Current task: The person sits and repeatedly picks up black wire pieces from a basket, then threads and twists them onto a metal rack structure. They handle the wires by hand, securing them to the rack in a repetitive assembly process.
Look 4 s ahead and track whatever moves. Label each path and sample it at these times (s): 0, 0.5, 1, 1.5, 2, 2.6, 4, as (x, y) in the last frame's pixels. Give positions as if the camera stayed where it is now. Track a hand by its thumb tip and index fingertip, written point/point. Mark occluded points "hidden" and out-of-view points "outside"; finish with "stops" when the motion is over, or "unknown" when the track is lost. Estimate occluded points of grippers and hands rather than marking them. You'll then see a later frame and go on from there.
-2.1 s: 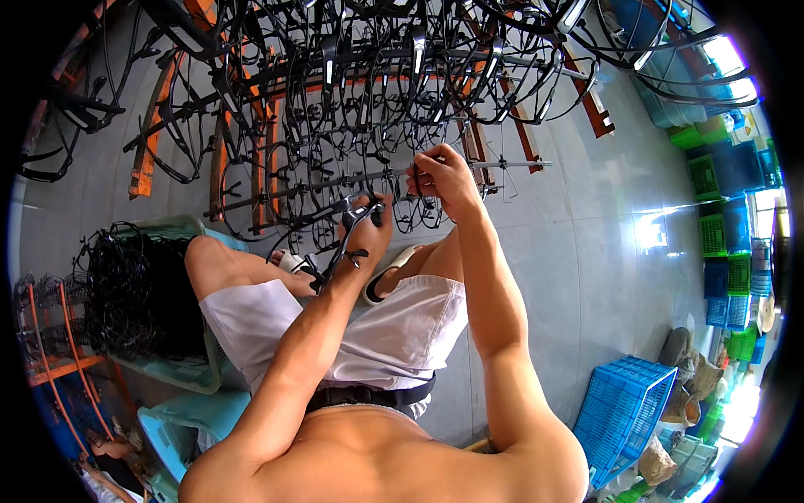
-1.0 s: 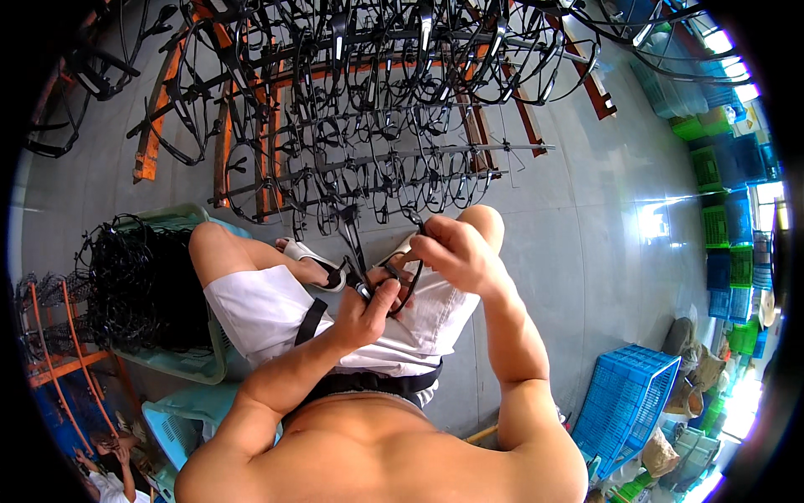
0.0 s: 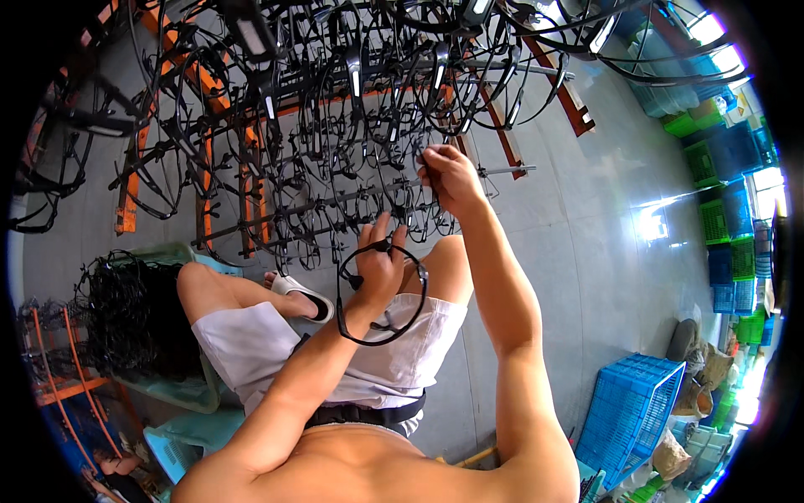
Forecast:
small bunch of black glasses frames: (381, 289) (379, 272) (385, 263) (386, 261) (364, 305) (382, 302) (402, 231)
black plastic glasses frame: (430, 176) (431, 181) (438, 192) (442, 195) (433, 198) (433, 198) hidden
black plastic glasses frame: hidden hidden hidden hidden hidden (466, 343) (474, 180)
left hand: (402, 229)/(389, 217) (408, 218)/(397, 222) (404, 209)/(391, 222) (407, 209)/(394, 222) (402, 256)/(398, 260) (419, 314)/(422, 297) (452, 209)/(441, 220)
right hand: (429, 150)/(428, 151) (432, 158)/(434, 156) (436, 168)/(439, 170) (441, 164)/(440, 164) (408, 269)/(406, 237) (509, 362)/(496, 339) (471, 161)/(471, 159)

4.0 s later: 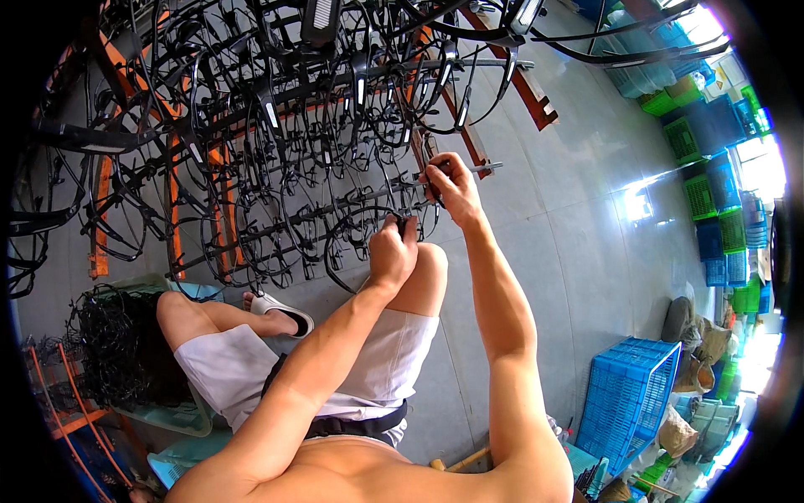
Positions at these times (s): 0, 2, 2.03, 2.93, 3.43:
small bunch of black glasses frames: (364, 245) (368, 245) (367, 245) (378, 247) (357, 354)
left hand: (414, 218)/(405, 230) (413, 221)/(404, 229) (414, 222)/(404, 230) (416, 228)/(403, 231) (380, 369)/(384, 356)
right hand: (430, 167)/(431, 165) (439, 158)/(444, 150) (442, 155)/(449, 144) (382, 154)/(389, 169) (418, 275)/(429, 265)

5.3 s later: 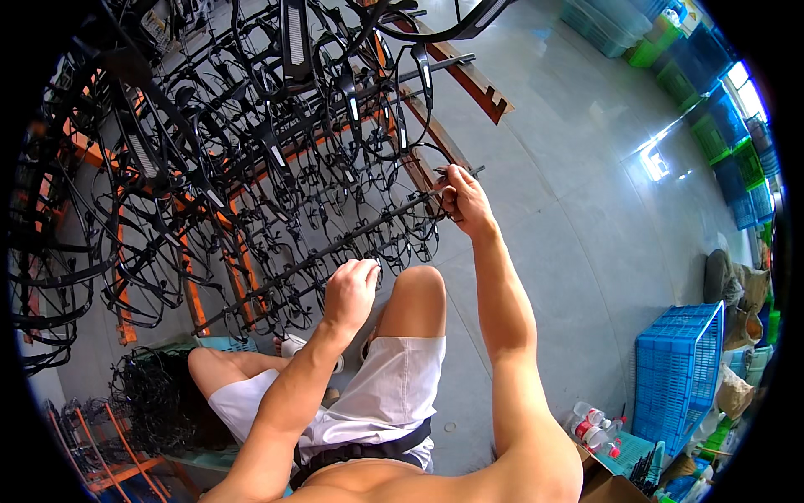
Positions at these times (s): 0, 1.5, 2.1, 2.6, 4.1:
right hand: (454, 165)/(440, 172) (459, 217)/(452, 218) (464, 214)/(453, 211) (450, 221)/(465, 208) (188, 386)/(181, 364)

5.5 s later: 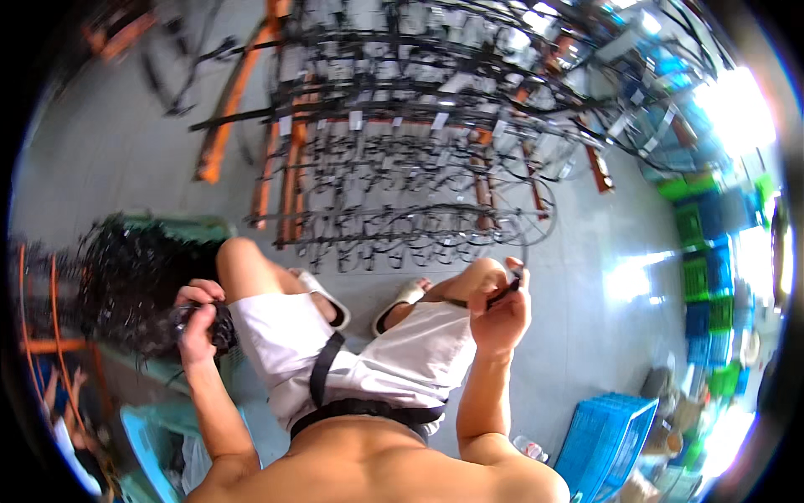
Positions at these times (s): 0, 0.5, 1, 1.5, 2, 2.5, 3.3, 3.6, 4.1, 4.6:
large bunch of black glasses frames: (207, 327) (397, 288) (400, 271) (403, 272) (402, 253) (391, 260) (389, 276) (387, 274) (391, 268) (393, 252)
black plastic glasses frame: (505, 289) (530, 241) (524, 216) (527, 215) (527, 215) stops
black plastic glasses frame: hidden hidden hidden hidden hidden hidden (505, 245) (474, 216) (482, 221) (486, 223)
left hand: (210, 305)/(209, 299) (438, 270)/(442, 241) (435, 251)/(433, 245) (436, 250)/(434, 245) (436, 237)/(438, 233) (441, 250)/(438, 238) (444, 258)/(443, 239) (436, 251)/(432, 244) (438, 240)/(435, 238) (442, 231)/(440, 230)
right hand: (522, 283)/(509, 258) (546, 242)/(541, 228) (520, 215)/(512, 205) (518, 214)/(510, 201) (506, 241)/(506, 229) (505, 254)/(516, 238) (512, 242)/(507, 239) (483, 202)/(475, 204) (488, 216)/(481, 213) (476, 239)/(479, 224)

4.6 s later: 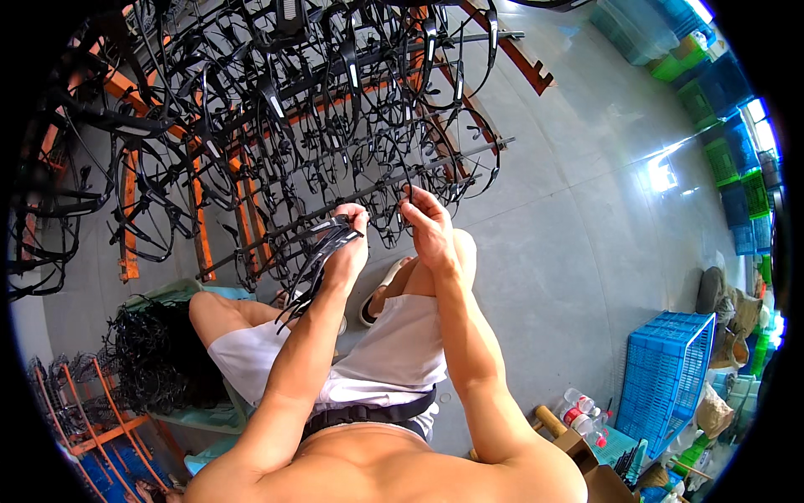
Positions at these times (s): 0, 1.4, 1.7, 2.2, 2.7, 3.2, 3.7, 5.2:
large bunch of black glasses frames: (317, 258) (279, 331) (290, 323) (299, 312) (302, 311) (295, 299) (269, 310) (295, 315)
black plastic glasses frame: hidden (412, 214) (370, 188) (357, 185) (369, 199) (375, 202) hidden hidden
left hand: (361, 214)/(360, 213) (340, 322)/(343, 299) (329, 280)/(321, 256) (326, 261)/(322, 255) (326, 262)/(320, 255) (327, 249)/(319, 248) (300, 274)/(312, 262) (325, 259)/(322, 250)
right hand: (405, 206)/(405, 186) (410, 214)/(408, 211) (366, 183)/(371, 182) (358, 171)/(352, 173) (368, 212)/(365, 198) (370, 230)/(373, 206) (333, 291)/(330, 264) (329, 200)/(322, 193)

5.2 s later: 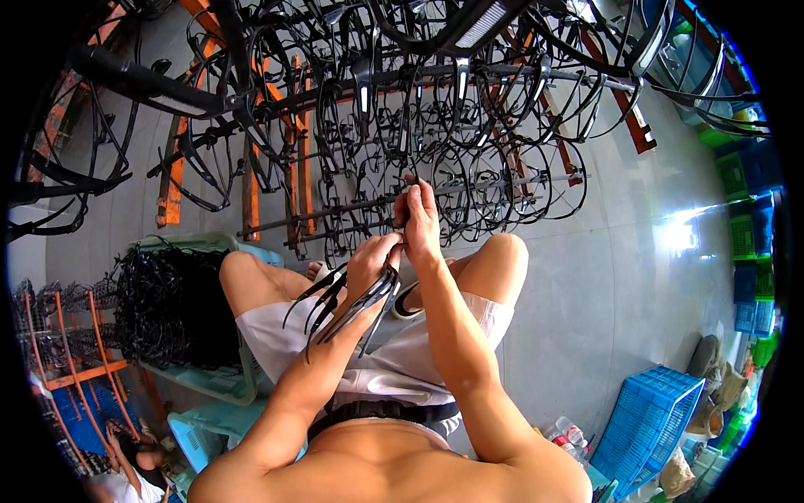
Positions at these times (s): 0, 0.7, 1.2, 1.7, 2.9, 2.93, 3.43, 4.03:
large bunch of black glasses frames: (352, 299) (349, 294) (347, 291) (346, 290) (332, 273) (328, 274) (291, 317) (311, 312)
black plastic glasses frame: hidden hidden hidden hidden hidden hidden (405, 293) (358, 211)
left hand: (397, 247)/(397, 238) (394, 242)/(390, 230) (390, 237)/(391, 230) (390, 241)/(392, 234) (390, 232)/(390, 222) (387, 234)/(387, 222) (335, 289)/(358, 276) (353, 255)/(350, 245)
right hand: (415, 187)/(406, 177) (406, 182)/(393, 175) (398, 173)/(387, 173) (405, 177)/(391, 172) (408, 240)/(411, 215) (409, 242)/(415, 215) (421, 275)/(404, 271) (365, 196)/(356, 195)

